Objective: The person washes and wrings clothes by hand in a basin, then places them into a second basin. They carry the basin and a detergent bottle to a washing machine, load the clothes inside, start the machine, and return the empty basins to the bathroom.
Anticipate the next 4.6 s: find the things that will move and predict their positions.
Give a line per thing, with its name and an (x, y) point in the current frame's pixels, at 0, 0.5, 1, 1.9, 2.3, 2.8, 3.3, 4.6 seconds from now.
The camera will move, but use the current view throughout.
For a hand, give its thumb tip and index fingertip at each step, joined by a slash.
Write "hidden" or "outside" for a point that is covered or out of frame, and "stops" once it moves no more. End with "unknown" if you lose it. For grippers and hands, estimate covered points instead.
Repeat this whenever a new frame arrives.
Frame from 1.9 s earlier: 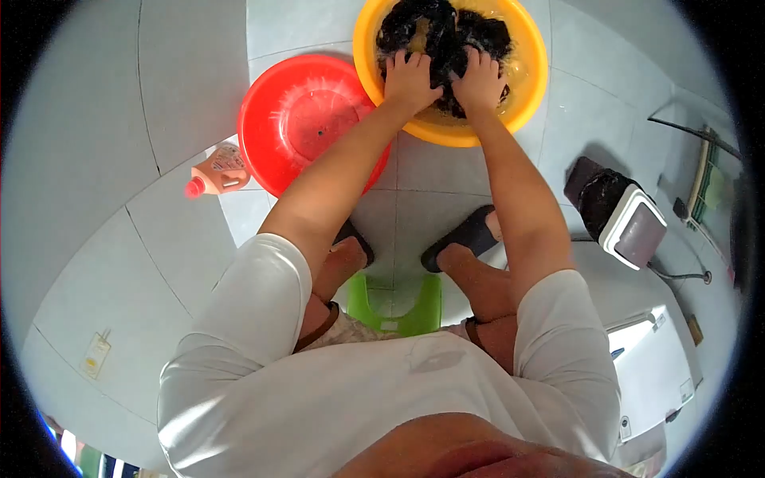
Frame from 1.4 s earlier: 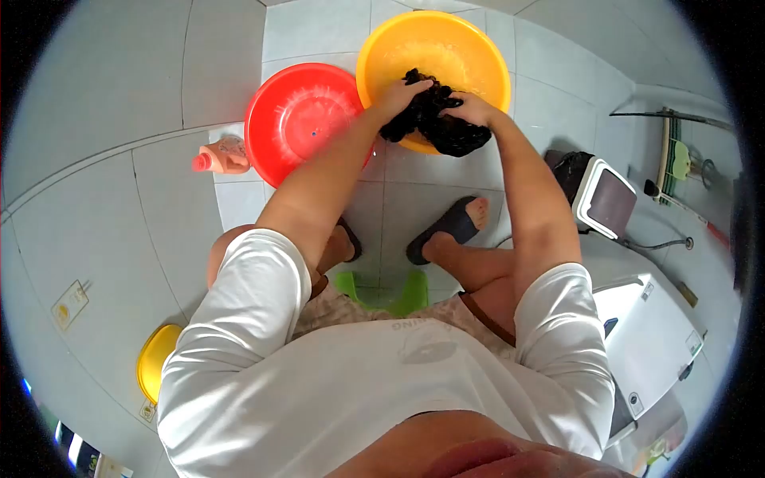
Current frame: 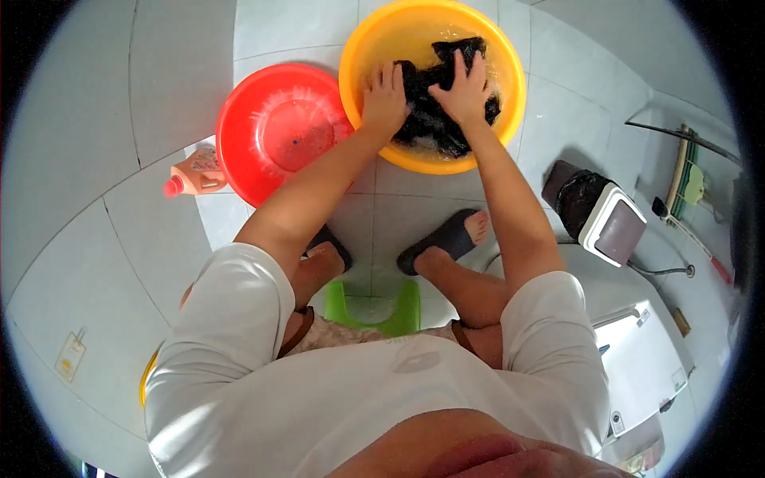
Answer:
black garment: (435, 102) (428, 110) (446, 104) (442, 318) (435, 302) (324, 353) (333, 361) (406, 341)
left hand: (405, 106)/(396, 65) (408, 87)/(414, 56) (417, 128)/(414, 91) (408, 262)/(398, 208) (353, 242)/(313, 193) (244, 448)/outside (352, 429)/(362, 467) (175, 330)/(164, 260)
right hand: (432, 85)/(461, 52) (429, 59)/(438, 48) (455, 71)/(457, 67) (542, 456)/(567, 413) (646, 407)/(682, 361) (428, 383)/(436, 300) (385, 368)/(395, 327) (569, 361)/(583, 359)

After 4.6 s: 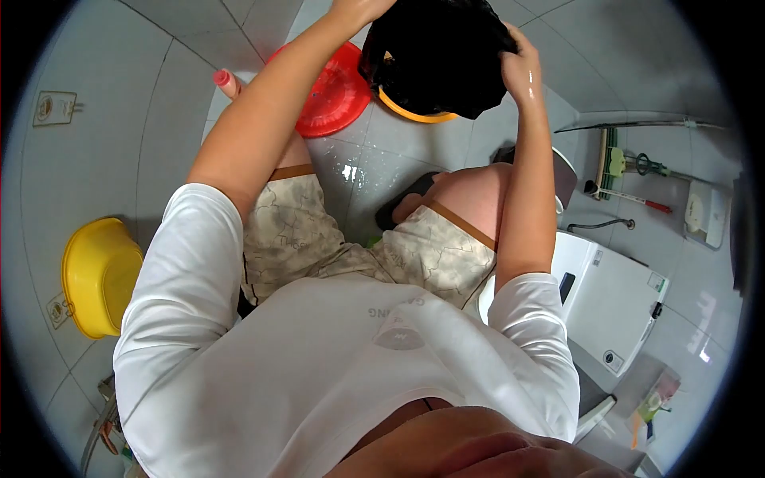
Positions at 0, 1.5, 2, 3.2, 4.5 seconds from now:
black garment: (438, 54) (459, 54) (420, 48) (425, 71) (422, 113)
left hand: outside (407, 48)/(427, 40) outside outside/(425, 0) (392, 56)/(408, 38)
right hand: (505, 54)/(494, 21) (580, 55)/(557, 49) (443, 71)/(444, 106) (391, 44)/(399, 33) (409, 95)/(399, 94)

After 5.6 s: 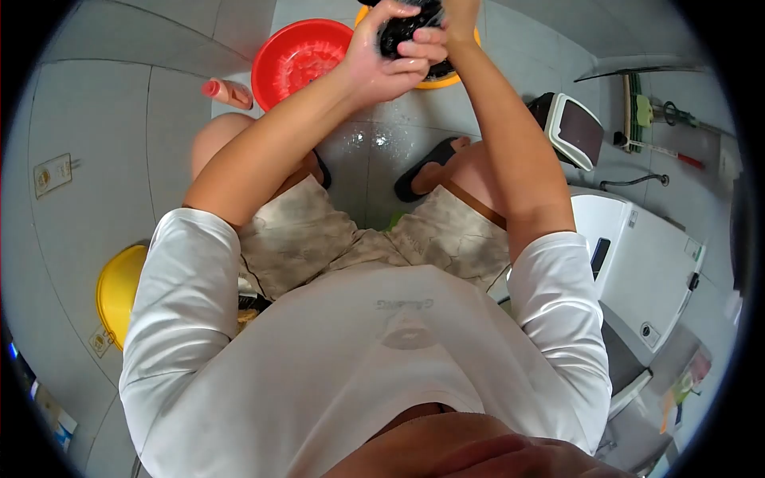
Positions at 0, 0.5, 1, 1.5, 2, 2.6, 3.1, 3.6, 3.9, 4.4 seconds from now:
black garment: (409, 29) (362, 6) (375, 0) (413, 81) (370, 64) (402, 56) (440, 34) (402, 28) (367, 5) outside
left hand: (413, 5)/(434, 20) outside outside (388, 55)/(413, 29) (372, 78)/(366, 68) outside outside (353, 9)/(373, 8) outside outside
right hand: outside outside outside (388, 78)/(387, 66) (398, 55)/(393, 32) outside outside (343, 22)/(341, 13) (300, 112)/(305, 109) (318, 69)/(320, 68)

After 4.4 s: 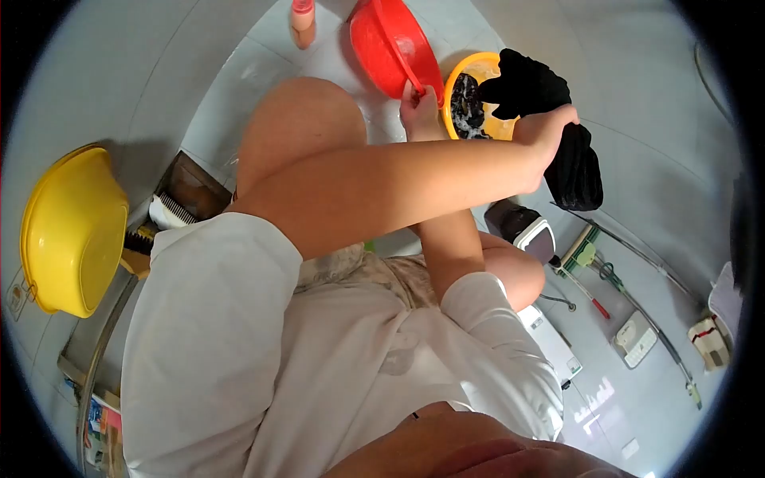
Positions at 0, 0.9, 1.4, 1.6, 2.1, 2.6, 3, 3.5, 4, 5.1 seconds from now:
black garment: (550, 119) (528, 140) (385, 93) (403, 86) (409, 106) stops
black garment: (467, 105) (467, 105) (467, 105) (467, 105) (468, 105) (522, 161) (547, 215) (528, 216) (555, 240) (588, 205)
red plastic basin: (396, 50) (394, 53) (383, 76) (383, 76) (406, 79) (407, 91) stops
left hand: (576, 123)/(565, 129) (551, 151)/(538, 149) (393, 104)/(378, 88) (391, 100)/(382, 74) (438, 126)/(442, 112) (497, 162)/(515, 125) (523, 196)/(549, 169) (519, 207)/(522, 187) (569, 241)/(580, 226) (582, 182)/(586, 167)
right hand: (418, 84)/(417, 82) (410, 109)/(405, 99) (394, 145)/(391, 143) (464, 121)/(464, 116) (461, 134)/(477, 127) (530, 144)/(524, 136) (581, 218)/(576, 204) (558, 216)/(558, 205) (555, 239)/(572, 209) (574, 233)/(588, 210)

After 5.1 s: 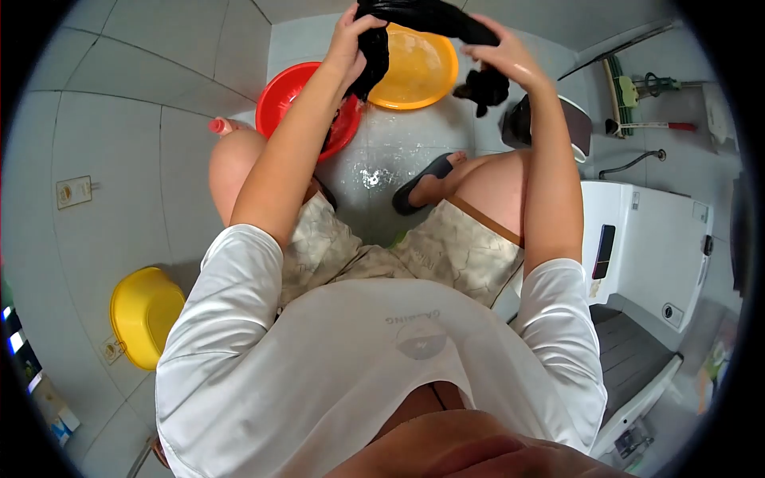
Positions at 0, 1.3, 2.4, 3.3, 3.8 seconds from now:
black garment: (428, 18) (380, 50) (368, 89) (394, 40) (389, 87)
left hand: (382, 16)/(383, 6) (358, 26)/(356, 34) (354, 112)/(356, 101) outside outside
right hand: (467, 50)/(467, 22) (376, 81)/(398, 53) (381, 102)/(382, 77) (390, 5)/outside (357, 48)/(350, 33)

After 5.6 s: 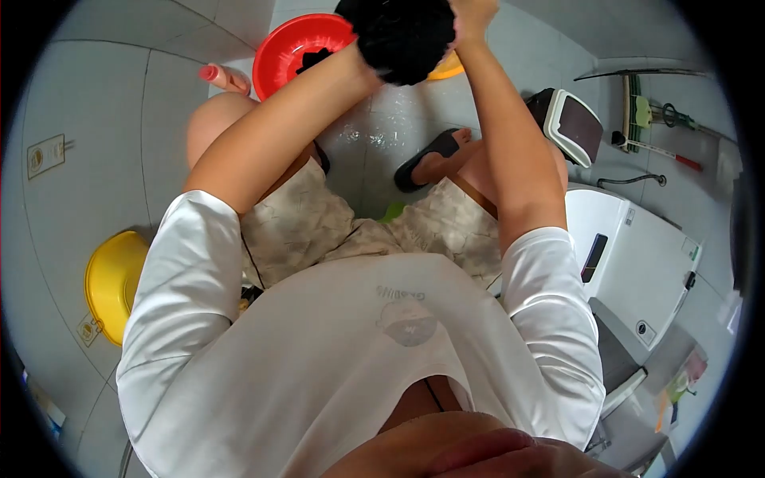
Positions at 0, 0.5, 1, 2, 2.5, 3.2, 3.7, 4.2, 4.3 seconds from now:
black garment: (314, 60) (314, 60) (314, 60) (314, 60) (314, 60) (286, 11) hidden hidden hidden
black garment: (404, 33) (411, 19) (399, 22) (316, 58) (316, 58) (306, 51) outside hidden hidden
red plastic basin: (308, 61) (308, 61) (308, 61) (308, 61) (289, 65) (294, 44) hidden hidden hidden
pink detergent bottle: (226, 79) (226, 79) (226, 79) (226, 79) (226, 79) (214, 68) hidden hidden hidden
left hand: outside outside outside (259, 23)/(256, 37) (223, 74)/(213, 89) (219, 94)/(215, 103) (77, 175)/(91, 180) unknown
right hand: outside outside outside (346, 41)/(348, 43) (338, 98)/(347, 102) (326, 111)/(327, 110) (531, 68)/(508, 50) unknown

